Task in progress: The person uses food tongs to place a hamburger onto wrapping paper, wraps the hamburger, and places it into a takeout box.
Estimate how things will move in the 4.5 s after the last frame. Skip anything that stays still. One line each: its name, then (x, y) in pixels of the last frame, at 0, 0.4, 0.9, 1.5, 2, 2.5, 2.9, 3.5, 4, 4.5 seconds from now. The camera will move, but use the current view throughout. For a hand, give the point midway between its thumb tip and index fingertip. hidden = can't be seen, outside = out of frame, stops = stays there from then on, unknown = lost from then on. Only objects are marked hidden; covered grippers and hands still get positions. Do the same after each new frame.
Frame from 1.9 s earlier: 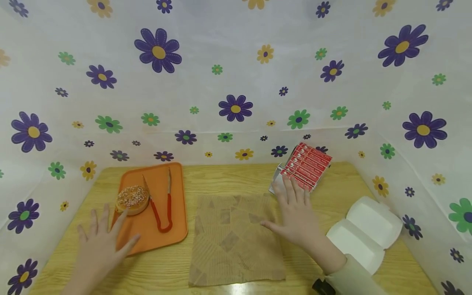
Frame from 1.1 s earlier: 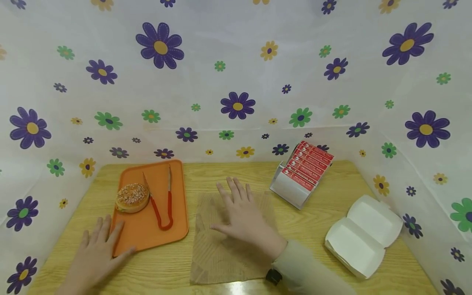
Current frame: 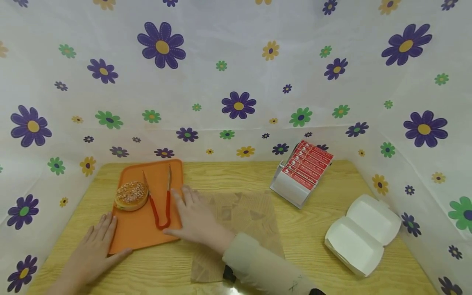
red-handled metal tongs: (160, 199) (160, 199) (159, 198) (160, 194) (160, 193) (160, 190) (164, 188) (171, 183) (168, 187) (161, 196)
right hand: (171, 206) (163, 204) (162, 205) (171, 203) (170, 201) (176, 199) (184, 195) (186, 193) (185, 195) (178, 202)

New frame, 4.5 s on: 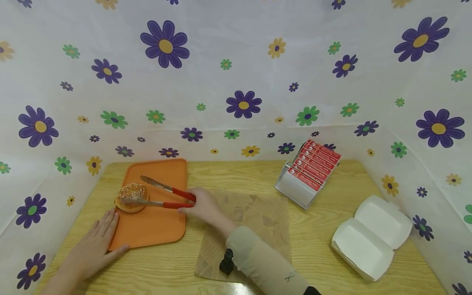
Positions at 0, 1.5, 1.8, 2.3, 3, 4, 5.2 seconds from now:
red-handled metal tongs: (165, 196) (166, 190) (175, 187) (197, 184) (243, 193) (283, 233) (280, 226)
sesame hamburger: (132, 197) (139, 185) (146, 182) (166, 178) (210, 186) (248, 220) (244, 217)
right hand: (183, 202) (186, 196) (194, 193) (216, 190) (259, 202) (300, 240) (295, 231)

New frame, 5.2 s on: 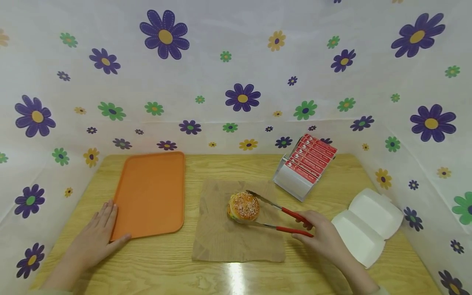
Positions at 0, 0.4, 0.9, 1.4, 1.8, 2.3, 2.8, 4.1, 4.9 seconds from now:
red-handled metal tongs: (277, 218) (276, 216) (268, 207) (244, 191) (223, 182) (194, 183) (170, 188) (151, 200) (152, 200)
right hand: (292, 223) (291, 222) (283, 212) (261, 197) (240, 188) (213, 187) (191, 194) (173, 205) (177, 201)

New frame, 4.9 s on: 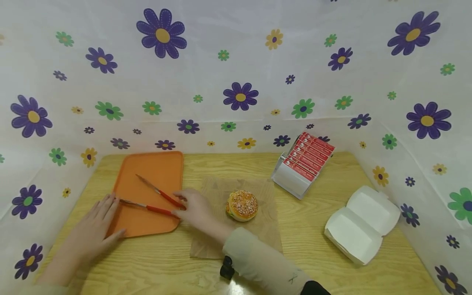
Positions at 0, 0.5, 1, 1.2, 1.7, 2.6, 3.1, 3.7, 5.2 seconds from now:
left hand: (130, 211) (158, 200) (183, 194) (191, 192) (204, 188) (214, 182) (214, 177) (221, 185) (250, 213)
right hand: (175, 200) (195, 195) (222, 191) (233, 194) (255, 207) (265, 232) (265, 240) (265, 240) (271, 247)

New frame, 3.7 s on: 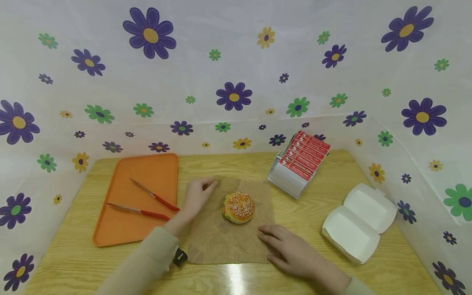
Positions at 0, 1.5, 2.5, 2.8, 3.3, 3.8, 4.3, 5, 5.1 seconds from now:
brown wrapping paper: (233, 223) (236, 228) (241, 215) stops
left hand: (217, 187) (246, 214) (241, 212) (240, 211) (238, 207) (239, 213) stops
right hand: (262, 242) (268, 248) (258, 212) (252, 203) (247, 199) (246, 199) (247, 198) (250, 197) (252, 195)

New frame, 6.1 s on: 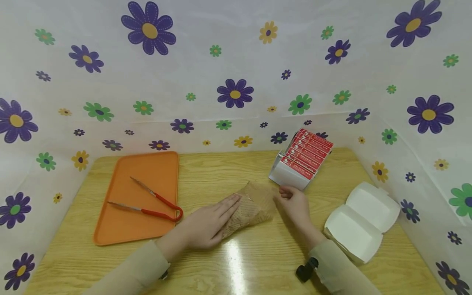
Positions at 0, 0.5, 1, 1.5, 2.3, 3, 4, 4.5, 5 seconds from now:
right hand: (278, 191) (275, 189) (276, 189) (272, 186) (262, 187) (239, 203) (248, 204) (244, 206) (251, 206)

